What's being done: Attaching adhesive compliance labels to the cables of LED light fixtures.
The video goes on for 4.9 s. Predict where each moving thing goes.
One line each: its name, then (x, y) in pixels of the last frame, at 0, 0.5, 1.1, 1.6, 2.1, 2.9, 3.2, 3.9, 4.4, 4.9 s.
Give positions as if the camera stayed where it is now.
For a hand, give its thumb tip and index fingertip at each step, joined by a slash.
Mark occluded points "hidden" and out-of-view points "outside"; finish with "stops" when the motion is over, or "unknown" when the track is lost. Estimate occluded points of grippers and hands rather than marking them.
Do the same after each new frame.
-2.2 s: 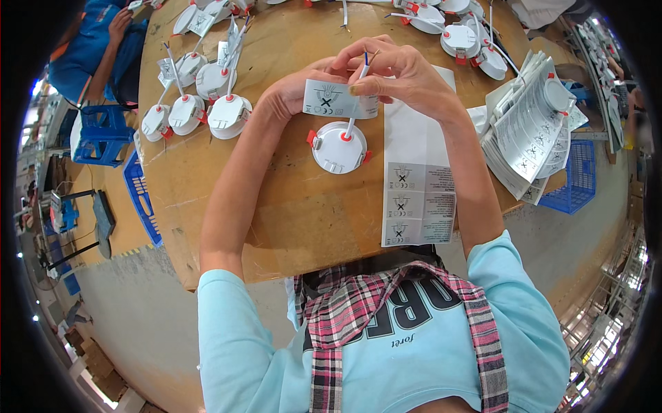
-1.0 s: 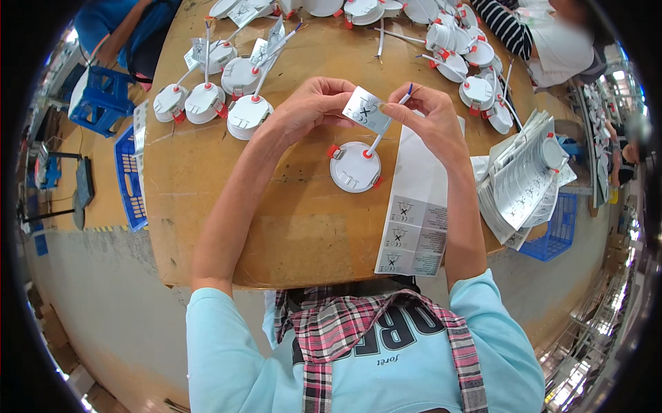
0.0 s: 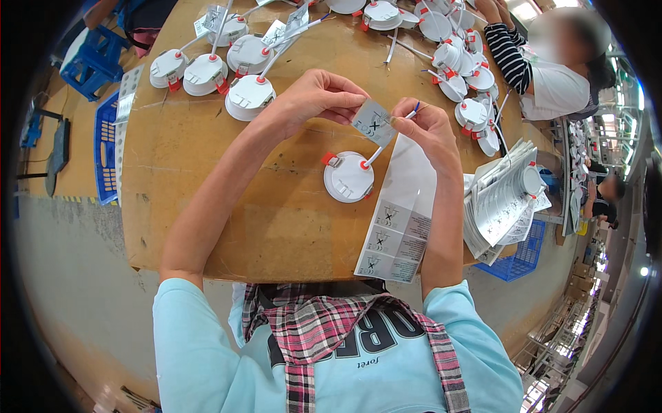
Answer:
white round LED downlight with red clips and cable: (349, 177) (349, 176) (346, 175) (346, 176) (342, 171) (338, 168) stops
silver adhesive compliance label: (374, 123) (376, 124) (376, 121) (374, 119) (373, 118) (369, 115) stops
left hand: (364, 98)/(365, 104) (359, 118)/(359, 121) (362, 107)/(365, 112) (360, 105)/(368, 109) (358, 103)/(363, 107) (360, 99)/(365, 104) (360, 98)/(363, 104) (358, 98)/(364, 104) stops
right hand: (392, 121)/(395, 123) (394, 121)/(397, 122) (393, 119)/(395, 121) (389, 118)/(391, 122) (389, 117)/(389, 121) (382, 115)/(384, 118) stops

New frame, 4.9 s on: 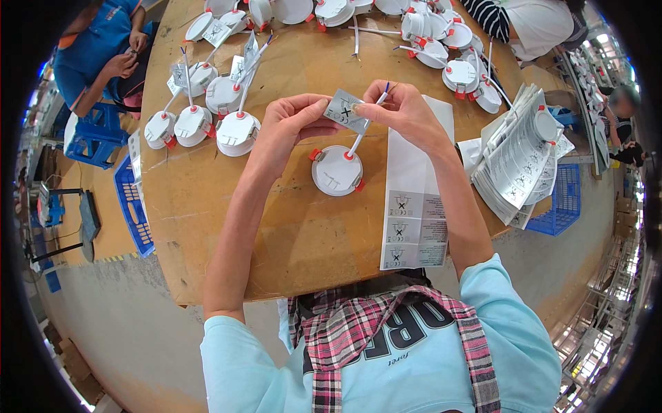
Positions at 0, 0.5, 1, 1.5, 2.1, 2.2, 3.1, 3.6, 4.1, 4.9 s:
white round LED downlight with red clips and cable: (337, 170) (337, 171) (320, 173) (306, 163) (306, 162) (306, 162) (323, 167) (343, 164) (365, 159) (361, 162)
silver adhesive compliance label: (346, 110) (347, 111) (335, 111) (325, 106) (323, 107) (321, 108) (325, 116) (330, 114) (339, 114) (341, 117)
left hand: (325, 100)/(338, 104) (331, 101)/(336, 108) (319, 99)/(322, 105) (304, 93)/(309, 99) (306, 92)/(309, 98) (308, 92)/(309, 99) (306, 96)/(308, 98) (310, 99)/(314, 102) (312, 105)/(317, 107) (323, 101)/(327, 110)
right hand: (358, 108)/(368, 113) (357, 104)/(362, 110) (352, 96)/(348, 112) (351, 95)/(341, 103) (350, 96)/(338, 95) (350, 96)/(337, 93) (353, 95)/(334, 97) (351, 96)/(341, 96) (355, 95)/(352, 94) (353, 95)/(350, 100)

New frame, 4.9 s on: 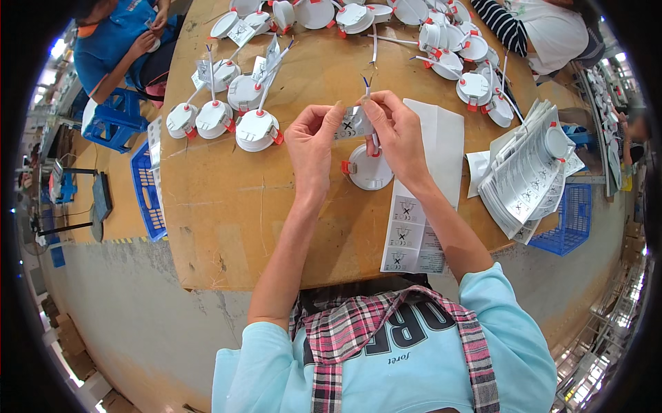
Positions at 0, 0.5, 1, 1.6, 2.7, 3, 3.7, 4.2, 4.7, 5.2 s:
white round LED downlight with red clips and cable: (370, 166) (373, 165) (377, 161) (371, 161) (365, 161) (365, 162) (362, 170) (338, 154) (330, 147) (330, 151)
silver adhesive compliance label: (354, 122) (355, 123) (359, 122) (356, 120) (358, 108) (360, 109) (353, 115) (338, 105) (366, 117) (373, 124)
left hand: (338, 106)/(341, 115) (341, 108)/(344, 118) (340, 107)/(345, 115) (339, 102)/(344, 111) (350, 115)/(357, 114) (351, 114)/(356, 117) (342, 113)/(348, 111) (324, 92)/(333, 94) (369, 102)/(368, 106) (376, 110)/(375, 111)
right hand: (367, 102)/(364, 106) (366, 103)/(364, 111) (372, 98)/(368, 103) (368, 100)/(368, 111) (380, 91)/(372, 102) (375, 95)/(367, 108) (370, 99)/(360, 111) (395, 79)/(372, 90) (393, 120)/(383, 126) (395, 129)/(386, 131)

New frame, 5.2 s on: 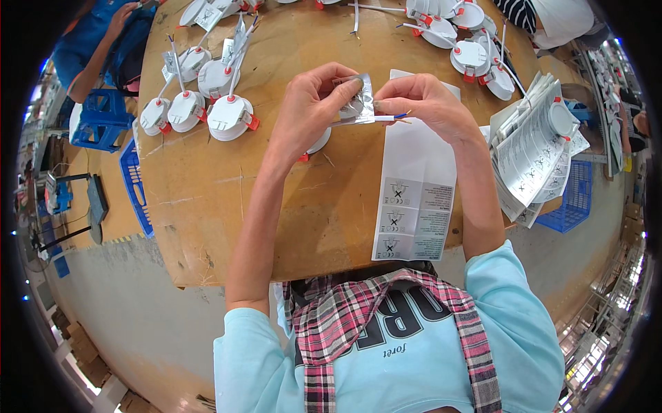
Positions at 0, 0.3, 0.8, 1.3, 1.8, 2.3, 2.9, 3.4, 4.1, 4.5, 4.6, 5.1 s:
white round LED downlight with red clips and cable: (309, 132) (304, 121) (302, 142) (293, 144) (284, 134) stops
silver adhesive compliance label: (356, 99) (352, 98) (329, 119) (326, 125) (329, 120) (332, 123) stops
left hand: (358, 83)/(359, 85) (334, 90)/(326, 78) (328, 146)/(323, 146) (321, 154)/(317, 155) (320, 158)/(323, 144) (327, 150)/(323, 149) (328, 150)/(323, 153) (322, 148)/(320, 147) (327, 151)/(323, 152) stops
right hand: (381, 104)/(372, 106) (376, 106)/(370, 110) (347, 140)/(339, 138) (338, 148)/(330, 146) (342, 141)/(335, 141) (347, 143)/(338, 140) (346, 148)/(340, 146) stops

